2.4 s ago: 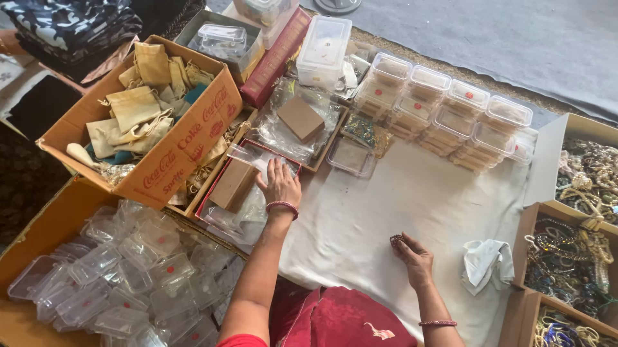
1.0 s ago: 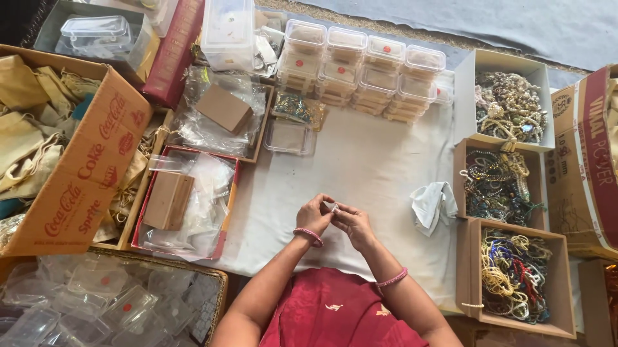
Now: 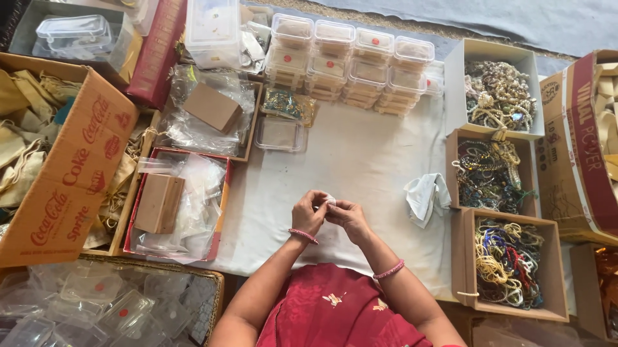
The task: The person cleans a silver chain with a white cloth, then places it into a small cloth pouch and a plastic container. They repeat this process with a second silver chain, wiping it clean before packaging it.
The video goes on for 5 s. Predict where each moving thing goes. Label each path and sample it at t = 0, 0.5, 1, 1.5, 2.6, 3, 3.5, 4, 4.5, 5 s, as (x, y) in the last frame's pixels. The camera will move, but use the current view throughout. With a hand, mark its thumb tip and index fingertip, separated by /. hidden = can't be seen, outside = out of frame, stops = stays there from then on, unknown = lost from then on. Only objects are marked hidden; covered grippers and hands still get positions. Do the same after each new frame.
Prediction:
dark beaded chain: hidden hidden hidden (339, 190) (325, 197) (321, 199) (328, 204) (334, 210) hidden hidden
small clear plastic bag: (329, 201) (329, 208) (330, 212) (319, 205) (320, 200) (321, 198) (328, 198) (332, 205) (356, 190) (351, 203)
left hand: (327, 202)/(324, 196) (332, 215)/(329, 195) (342, 220)/(334, 195) (333, 212)/(323, 197) (331, 205)/(327, 181) (335, 206)/(313, 166) (323, 192)/(326, 191) (320, 189)/(320, 180) (212, 175)/(202, 168) (10, 164)/(14, 176)
right hand: (331, 204)/(326, 204) (332, 206)/(328, 206) (333, 207)/(331, 205) (347, 191)/(346, 182) (322, 207)/(325, 202) (327, 202)/(327, 192) (327, 209)/(330, 197) (335, 201)/(337, 199) (354, 198)/(359, 192) (348, 216)/(354, 197)

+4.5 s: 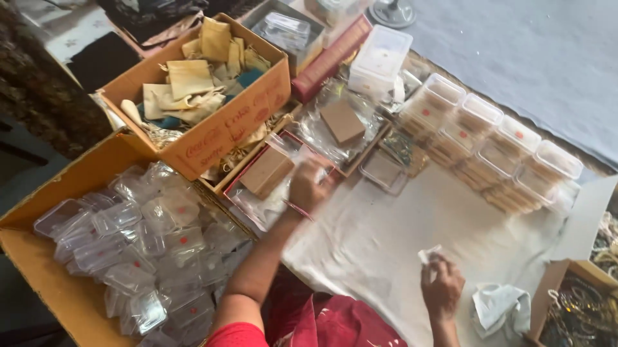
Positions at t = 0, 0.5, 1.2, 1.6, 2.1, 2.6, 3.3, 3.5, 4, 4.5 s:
dark beaded chain: hidden hidden hidden hidden (426, 288) (407, 264) hidden hidden hidden hidden
small clear plastic bag: (431, 257) (415, 267) (414, 268) (414, 265) (426, 287) (409, 264) (398, 263) (391, 270) (395, 265) (399, 259)
beige cloth pouch: (190, 78) (190, 78) (195, 78) (319, 107) (371, 227) (367, 226) (379, 233) (385, 234) (384, 234) (395, 234)
left hand: (333, 174)/(330, 163) (204, 92)/(197, 101) (178, 75)/(175, 75) (320, 111)/(328, 103) (385, 232)/(387, 225) (392, 241)/(392, 232) (393, 252)/(390, 250) (394, 259)/(394, 255) (385, 268)/(390, 259) (392, 249)/(393, 246)
right hand: (426, 263)/(432, 261) (405, 277)/(422, 263) (406, 277)/(422, 264) (403, 275)/(417, 261) (438, 288)/(439, 278) (414, 265)/(422, 262) (394, 270)/(397, 265) (396, 266)/(401, 261) (393, 275)/(401, 258) (405, 261)/(416, 252)

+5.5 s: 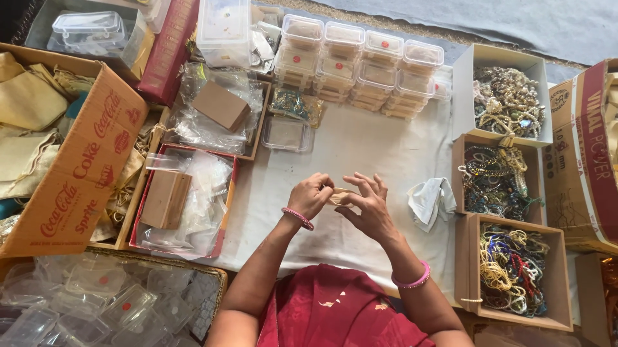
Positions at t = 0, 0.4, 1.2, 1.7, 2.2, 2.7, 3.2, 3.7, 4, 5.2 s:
beige cloth pouch: (340, 197) (343, 207) (344, 200) (342, 197) (338, 207) (351, 186) (350, 186) (353, 186) (353, 187) (343, 210)
left hand: (328, 189)/(330, 189) (344, 200)/(342, 175) (340, 201)/(342, 190) (334, 195)/(333, 194) (335, 201)/(332, 195) (130, 263)/(109, 278) (208, 276)/(188, 283) (211, 270)/(198, 270) (149, 291)/(137, 298) (340, 199)/(331, 186)
right hand: (336, 211)/(342, 204) (343, 205)/(352, 201) (353, 198)/(348, 190) (353, 198)/(344, 196) (340, 209)/(342, 192) (353, 186)/(356, 178) (353, 184)/(355, 178) (357, 184)/(358, 177) (356, 185)/(357, 179) (347, 223)/(341, 219)

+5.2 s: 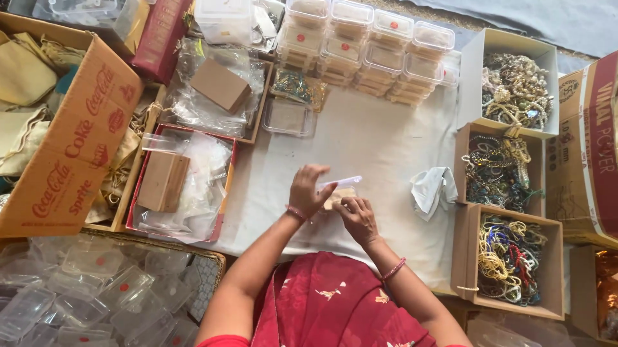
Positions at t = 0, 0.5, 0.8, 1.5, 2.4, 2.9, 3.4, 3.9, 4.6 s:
clear plastic container with hinged lid: (335, 196) (338, 195) (337, 194) (340, 193) (341, 193) (339, 195) (339, 194) (406, 141) (470, 70)
left hand: (336, 187)/(328, 174) (328, 213)/(322, 198) (320, 197)/(317, 195) (326, 220)/(325, 212) (328, 214)/(330, 203) (328, 219)/(328, 191) (330, 218)/(331, 184) (345, 197)/(339, 165) (335, 187)/(338, 172)
right hand: (342, 212)/(337, 207) (339, 215)/(341, 203) (337, 212)/(341, 198) (348, 207)/(359, 186) (351, 213)/(348, 208) (347, 207)/(357, 182) (341, 215)/(348, 196) (397, 160)/(403, 151) (459, 81)/(464, 74)

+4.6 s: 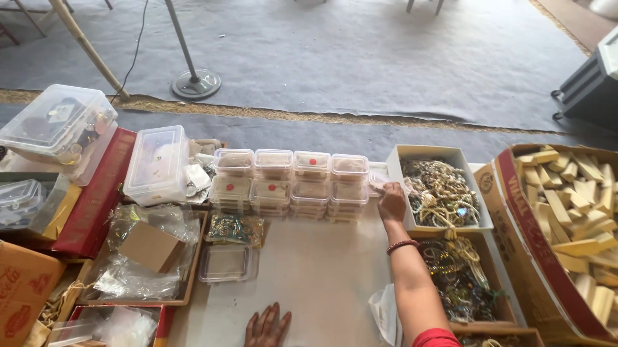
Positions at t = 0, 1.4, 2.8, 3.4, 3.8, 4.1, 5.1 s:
long dark looped chain: hidden hidden (298, 333) (280, 343) (259, 342) (279, 339) (291, 339)
white wiping cloth: (385, 313) (385, 313) (395, 312) (304, 322) (283, 339) (307, 321) (303, 332)
left hand: (286, 330)/(287, 311) (299, 344)/(288, 309) (260, 339)/(258, 328) outside/(272, 342) (269, 342)/(265, 330) (262, 340)/(262, 328) (279, 330)/(283, 329)
right hand: (382, 193)/(384, 186) (454, 271)/(453, 265) (381, 302)/(395, 281) (306, 339)/(294, 325) (286, 342)/(288, 325) (315, 331)/(305, 316) (306, 341)/(307, 330)

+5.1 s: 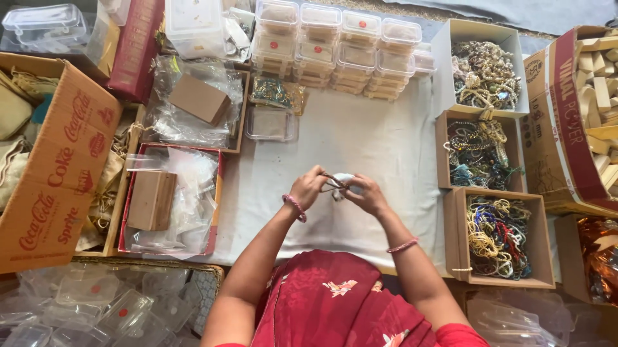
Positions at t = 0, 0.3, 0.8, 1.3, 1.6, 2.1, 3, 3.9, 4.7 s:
long dark looped chain: (334, 184) (337, 196) (332, 191) (325, 184) (338, 176) (329, 183) (346, 170) (343, 176) (341, 181)
white wiping cloth: (343, 182) (382, 168) (360, 184) (353, 185) (314, 182) (335, 176) (320, 179) (324, 174) (392, 161)
left hand: (324, 176)/(325, 178) (309, 188)/(310, 191) (301, 187)/(302, 189) (304, 187)/(297, 187) (304, 193)/(297, 192) (308, 193)/(298, 192) (314, 196)/(315, 188) (313, 198)/(311, 186) (312, 198)/(309, 188)
right hand: (343, 191)/(344, 183) (372, 179)/(375, 175) (365, 194)/(354, 183) (361, 192)/(350, 185) (327, 194)/(310, 184) (347, 189)/(329, 179) (339, 187)/(328, 175) (338, 184)/(323, 173) (403, 174)/(388, 151)

